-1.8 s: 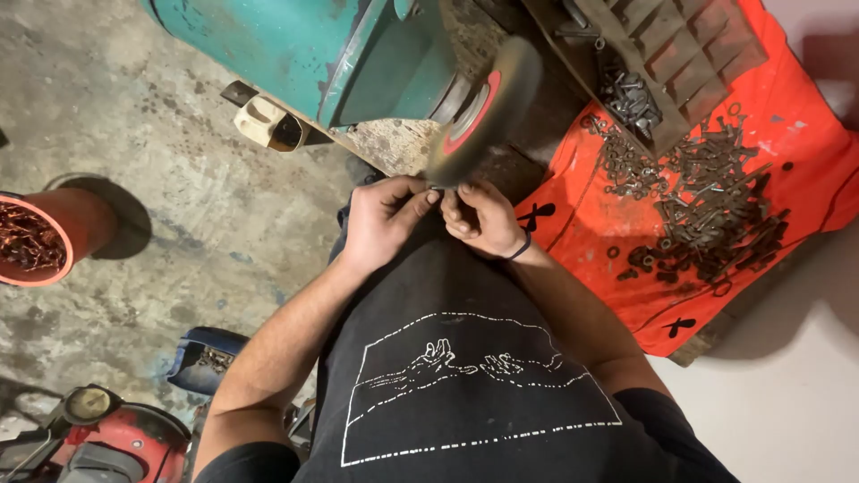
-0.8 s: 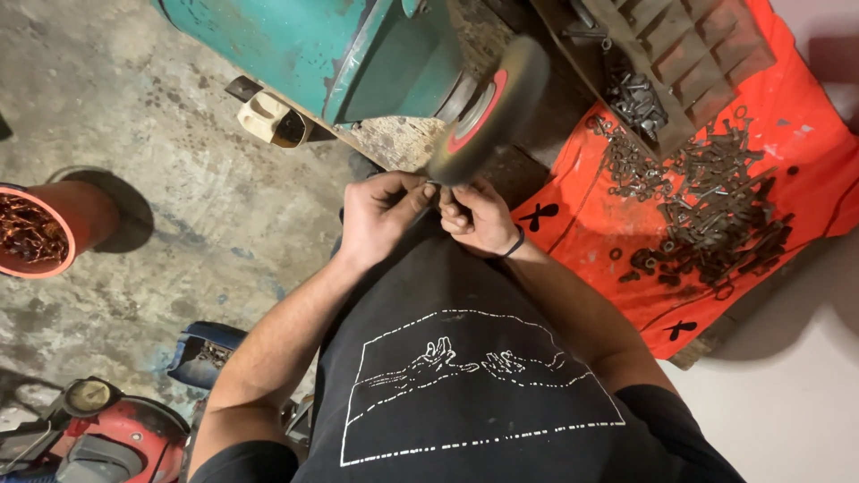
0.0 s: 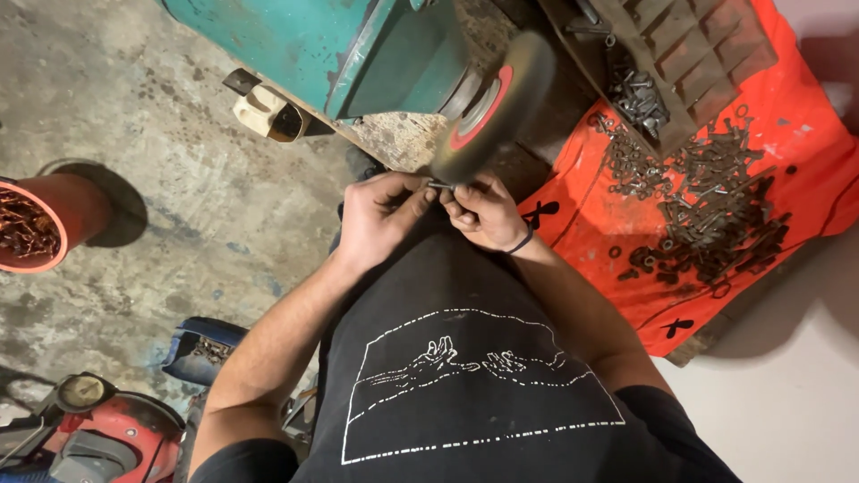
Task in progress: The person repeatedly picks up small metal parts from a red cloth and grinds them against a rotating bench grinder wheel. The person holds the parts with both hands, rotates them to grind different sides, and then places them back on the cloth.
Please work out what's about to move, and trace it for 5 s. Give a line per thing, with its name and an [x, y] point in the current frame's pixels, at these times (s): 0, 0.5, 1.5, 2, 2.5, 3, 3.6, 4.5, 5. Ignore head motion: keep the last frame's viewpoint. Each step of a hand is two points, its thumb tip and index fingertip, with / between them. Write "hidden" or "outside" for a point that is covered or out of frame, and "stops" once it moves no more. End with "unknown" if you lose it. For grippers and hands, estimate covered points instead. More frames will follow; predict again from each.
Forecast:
small metal bolt: [440, 185] [445, 186] [435, 199] [440, 179] [435, 167] hidden hidden hidden hidden
left hand: [427, 193]/[426, 185] [436, 194]/[432, 191] [435, 211]/[434, 201] [439, 196]/[435, 186] [435, 179]/[431, 173] [465, 248]/[445, 242] [513, 239]/[507, 233] [566, 235]/[559, 225] [569, 213]/[573, 201]
right hand: [463, 190]/[451, 196] [471, 186]/[460, 192] [441, 206]/[446, 196] [447, 189]/[442, 184] [443, 170]/[444, 163] [563, 123]/[561, 119] [639, 185]/[642, 183] [642, 174]/[650, 168] [602, 213]/[615, 208]

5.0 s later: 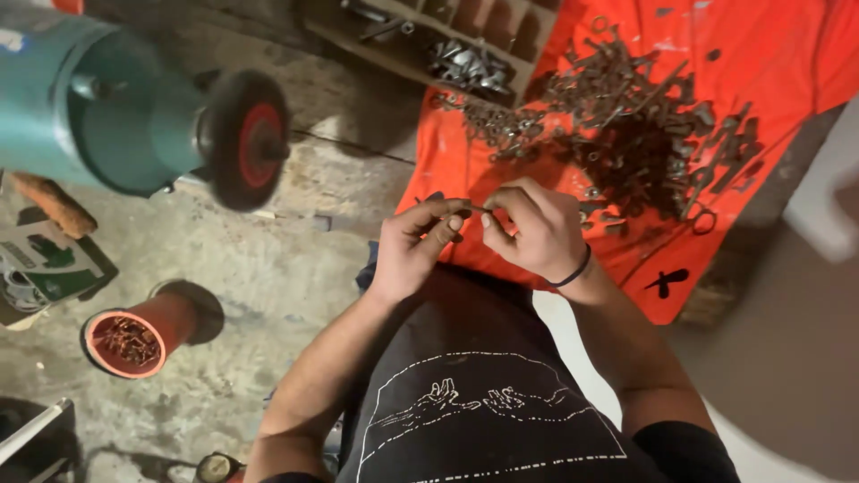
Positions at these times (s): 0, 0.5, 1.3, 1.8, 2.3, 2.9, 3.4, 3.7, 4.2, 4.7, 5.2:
rusty metal bolt: [475, 208] [346, 223] [300, 210] [307, 214] [317, 206] [321, 207] [311, 215] [314, 213] [324, 210] [326, 211] [330, 214]
left hand: [458, 222]/[463, 207] [338, 225]/[349, 219] [292, 212]/[297, 210] [297, 213]/[301, 215] [304, 212]/[306, 213] [316, 216]/[319, 218] [317, 222]/[321, 215] [319, 218]/[322, 217] [316, 217]/[321, 217] [319, 218]/[321, 215] [324, 225]/[325, 220]
right hand: [486, 212]/[495, 204] [347, 231]/[350, 220] [307, 213]/[310, 204] [313, 212]/[313, 206] [333, 199]/[341, 218] [335, 201]/[356, 219] [300, 225]/[300, 214] [311, 217]/[312, 210] [323, 208]/[337, 221] [336, 198]/[340, 223] [345, 204]/[351, 231]

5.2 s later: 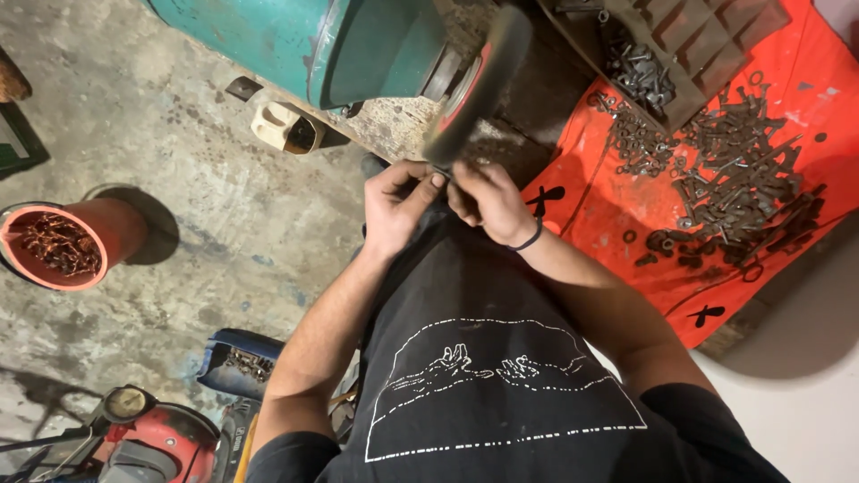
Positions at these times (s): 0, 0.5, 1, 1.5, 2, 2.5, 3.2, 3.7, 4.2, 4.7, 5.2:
rusty metal bolt: [442, 170] [443, 173] [438, 175] [428, 200] [430, 180] [434, 174] [440, 172] [441, 170] [440, 172] stops
left hand: [437, 180]/[436, 175] [434, 176]/[431, 173] [430, 179]/[424, 178] [427, 204]/[431, 211] [418, 187]/[416, 175] [426, 176]/[419, 166] [417, 184]/[423, 156] [423, 177]/[424, 153] [427, 175]/[421, 166] [428, 177]/[419, 170] [430, 180]/[423, 173]
right hand: [460, 164]/[454, 193] [437, 180]/[431, 178] [430, 183]/[425, 177] [438, 202]/[432, 189] [444, 184]/[449, 173] [446, 178]/[449, 167] [457, 174]/[450, 191] [460, 170]/[458, 185] [462, 167]/[469, 192] [449, 174]/[450, 164] [460, 178]/[448, 193]

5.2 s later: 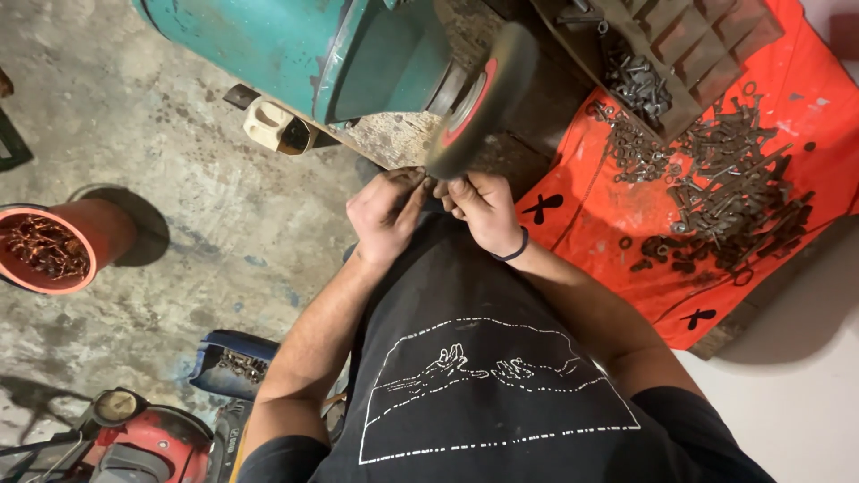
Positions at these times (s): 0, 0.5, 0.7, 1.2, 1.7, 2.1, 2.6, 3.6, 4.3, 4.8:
left hand: [424, 183]/[417, 176] [421, 181]/[415, 178] [418, 180]/[413, 174] [426, 183]/[420, 176] [431, 184]/[429, 179] [432, 183]/[428, 180] [433, 182]/[429, 178] [438, 191]/[433, 184] [431, 183]/[428, 174] [431, 184]/[426, 175]
right hand: [454, 181]/[442, 195] [461, 175]/[448, 188] [458, 176]/[447, 192] [446, 185]/[450, 176] [447, 185]/[454, 177] [451, 184]/[448, 179] [457, 177]/[441, 188] [459, 181]/[462, 205] [444, 184]/[439, 179] [437, 191]/[432, 189]

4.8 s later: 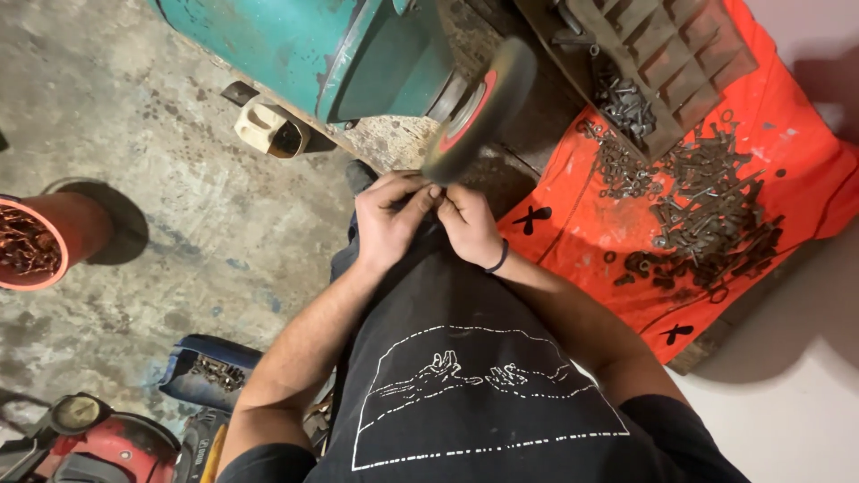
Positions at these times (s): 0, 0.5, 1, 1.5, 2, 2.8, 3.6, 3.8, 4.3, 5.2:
rusty metal bolt: [442, 189] [442, 187] [442, 196] [574, 186] [659, 139] hidden hidden hidden hidden hidden
small dark metal fastener: hidden hidden hidden hidden hidden hidden [577, 167] [525, 216] [421, 203] [411, 197]
left hand: [434, 191]/[429, 182] [437, 188]/[430, 183] [433, 206]/[432, 196] [488, 234]/[485, 230] [490, 251]/[473, 261] [544, 251]/[547, 240] [496, 253]/[495, 240] [492, 236]/[496, 218] [416, 217]/[414, 206] [405, 205]/[400, 198]
right hand: [438, 198]/[433, 196] [438, 195]/[434, 199] [434, 209]/[437, 212] [566, 193]/[574, 193] [656, 142]/[672, 135] [582, 168]/[588, 162] [575, 178]/[578, 170] [536, 220]/[535, 209] [431, 209]/[423, 200] [422, 200]/[424, 197]

